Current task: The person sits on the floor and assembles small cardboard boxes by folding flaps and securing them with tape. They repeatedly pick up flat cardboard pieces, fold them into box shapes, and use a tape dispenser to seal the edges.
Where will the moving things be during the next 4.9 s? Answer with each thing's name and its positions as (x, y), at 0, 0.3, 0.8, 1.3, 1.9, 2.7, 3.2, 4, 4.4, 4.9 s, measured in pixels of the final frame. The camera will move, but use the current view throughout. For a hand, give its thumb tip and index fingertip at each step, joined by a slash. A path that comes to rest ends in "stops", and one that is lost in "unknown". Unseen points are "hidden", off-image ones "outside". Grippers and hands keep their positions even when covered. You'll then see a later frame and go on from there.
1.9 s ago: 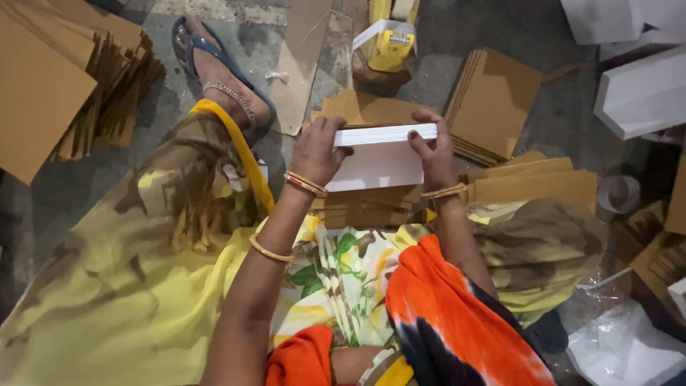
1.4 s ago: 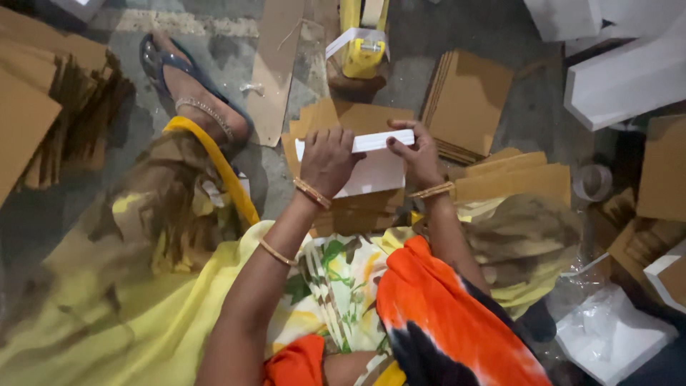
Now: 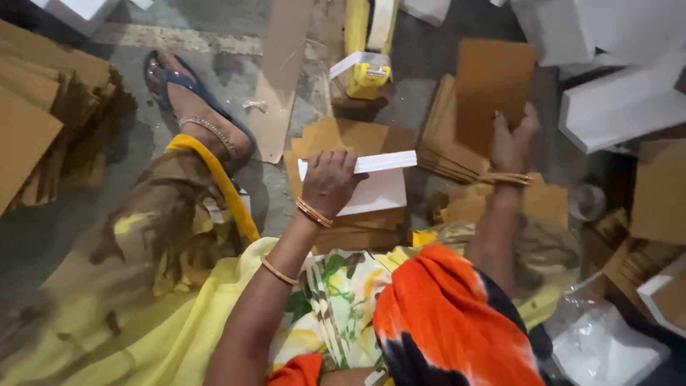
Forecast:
white L-shaped foam corner: (364, 178) (365, 175) (363, 175) (363, 165) (358, 156) (358, 150) (354, 151) (356, 144) (354, 142) (346, 129)
brown cardboard sheet: (493, 94) (458, 119) (450, 123) (368, 217) (347, 194) (360, 182) (349, 183) (352, 175) (347, 176) (349, 162)
left hand: (367, 178)/(353, 154) (367, 175)/(353, 150) (366, 174)/(352, 151) (361, 169)/(351, 149) (356, 172)/(346, 152) (345, 162)/(346, 149) (310, 169)/(308, 144) (331, 164)/(310, 144) (316, 164)/(304, 138) (355, 143)/(338, 117)
right hand: (499, 112)/(510, 101) (473, 126)/(494, 103) (484, 111)/(483, 101) (418, 209)/(401, 193) (371, 173)/(360, 152) (384, 162)/(390, 135) (381, 157)/(389, 142) (371, 159)/(376, 141) (369, 158)/(383, 142) (379, 155)/(389, 130)

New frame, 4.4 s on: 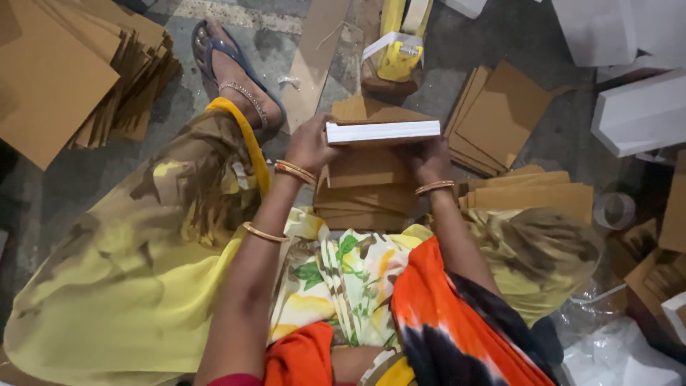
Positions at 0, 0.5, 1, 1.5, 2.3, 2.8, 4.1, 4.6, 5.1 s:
white L-shaped foam corner: (383, 133) (376, 119) (368, 118) (372, 114) (372, 111) (372, 113) (379, 137) (399, 131) (398, 127)
brown cardboard sheet: (373, 164) (375, 152) (371, 149) (380, 146) (375, 148) (374, 147) (378, 169) (387, 161) (389, 158)
left hand: (344, 149)/(336, 124) (384, 133)/(370, 106) (372, 126)/(365, 102) (363, 116)/(365, 105) (375, 128)/(365, 105) (363, 126)/(367, 104) (371, 140)/(379, 127) (352, 135)/(358, 116) (355, 133)/(367, 111)
right hand: (396, 150)/(411, 136) (405, 149)/(417, 125) (399, 140)/(406, 117) (418, 47)/(414, 52) (407, 132)/(424, 123) (416, 94)/(426, 63) (414, 161)/(417, 135) (452, 131)/(446, 110) (410, 84)/(409, 87)

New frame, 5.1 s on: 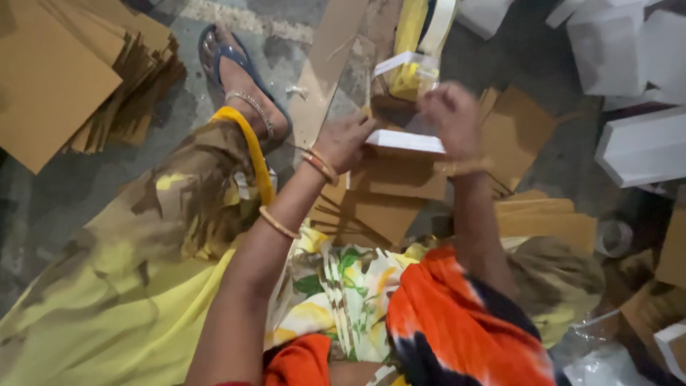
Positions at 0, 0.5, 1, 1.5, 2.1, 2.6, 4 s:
white L-shaped foam corner: (409, 143) (430, 145) (433, 143) (429, 141) (424, 159) (426, 159) (419, 156)
brown cardboard sheet: (399, 173) (425, 171) (430, 173) (412, 173) (408, 186) (409, 185) (400, 184)
left hand: (365, 145)/(379, 125) (384, 143)/(394, 126) (394, 151)/(387, 130) (376, 151)/(386, 122) (369, 172)/(379, 142) (368, 170)/(375, 140) (386, 170)/(383, 124)
right hand: (423, 100)/(422, 103) (388, 161)/(385, 157) (387, 165)/(384, 160) (411, 101)/(440, 62) (390, 129)/(390, 122) (388, 140)/(387, 137) (409, 175)/(406, 146)

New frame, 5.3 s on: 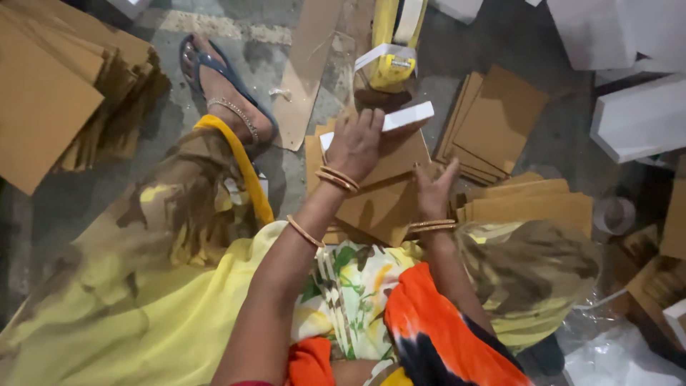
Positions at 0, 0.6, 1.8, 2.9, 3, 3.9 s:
white L-shaped foam corner: (384, 123) (371, 127) (369, 118) (368, 128) (368, 136) (377, 151)
brown cardboard sheet: (388, 157) (375, 158) (371, 155) (372, 161) (372, 166) (374, 184)
left hand: (371, 136)/(378, 112) (359, 134)/(367, 112) (362, 131)/(364, 112) (359, 134)/(366, 118) (359, 144)/(367, 125) (356, 150)/(369, 135)
right hand: (418, 167)/(453, 155) (394, 171)/(415, 145) (401, 136)/(406, 139) (393, 109)/(409, 64) (400, 123)/(411, 82) (420, 172)/(415, 147)

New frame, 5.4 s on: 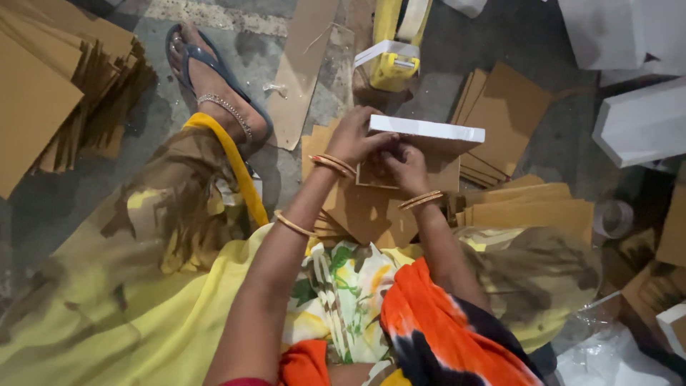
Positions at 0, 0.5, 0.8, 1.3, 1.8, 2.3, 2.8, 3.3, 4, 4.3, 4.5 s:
white L-shaped foam corner: (424, 131) (419, 130) (428, 124) (412, 149) (414, 151) (413, 155) (413, 150) hidden hidden hidden hidden
brown cardboard sheet: (420, 163) (405, 165) (404, 162) (397, 181) (398, 182) (397, 185) (409, 178) hidden hidden hidden hidden
white L-shaped foam corner: (596, 32) (596, 32) (596, 32) (596, 32) (596, 32) (596, 32) (596, 32) (596, 32) (596, 32) (586, 26) (585, 79)
left hand: (389, 138)/(380, 119) (375, 144)/(376, 114) (364, 139)/(375, 107) (360, 169)/(362, 145) (366, 172)/(363, 141) (360, 167)/(367, 141) (363, 170)/(356, 143) (367, 181)/(358, 149) (373, 195)/(367, 146) stops
right hand: (379, 153)/(376, 149) (408, 105)/(426, 74) (391, 95)/(418, 44) (368, 130)/(362, 113) (373, 132)/(366, 114) (369, 119)/(369, 103) (447, 158)/(444, 134) (412, 163)/(421, 88) (601, 61)/(657, 31) (579, 51)/(623, 9) (571, 70)/(602, 43)

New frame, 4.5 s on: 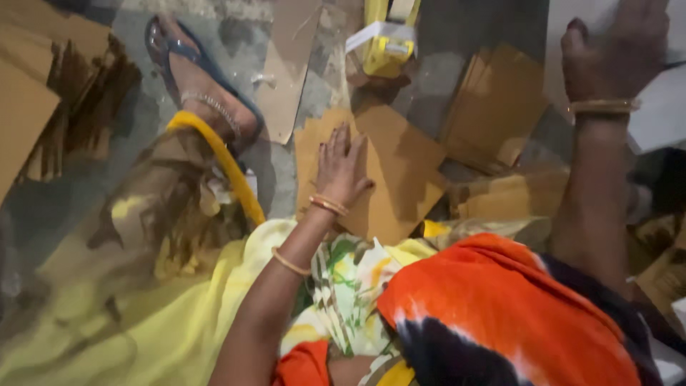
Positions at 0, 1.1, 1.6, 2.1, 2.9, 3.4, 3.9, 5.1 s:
white L-shaped foam corner: (595, 54) (436, 175) (418, 173) (377, 214) (374, 228) (387, 199) (379, 149) (369, 142)
brown cardboard sheet: (386, 172) (382, 183) (359, 190) (335, 206) (365, 179) (333, 214) hidden hidden
left hand: (370, 185)/(360, 136) (379, 151)/(385, 142) (342, 163)/(342, 144) (333, 170)/(336, 163) (337, 171)/(330, 166) (375, 197)/(367, 170) (359, 134)/(361, 117) (373, 137)/(362, 110)
right hand: (581, 42)/(617, 9) (429, 174)/(452, 160) (415, 185)/(441, 175) (367, 247)/(360, 220) (364, 266)/(347, 233) (364, 228)/(352, 197) (401, 157)/(405, 142) (416, 131)/(416, 100)

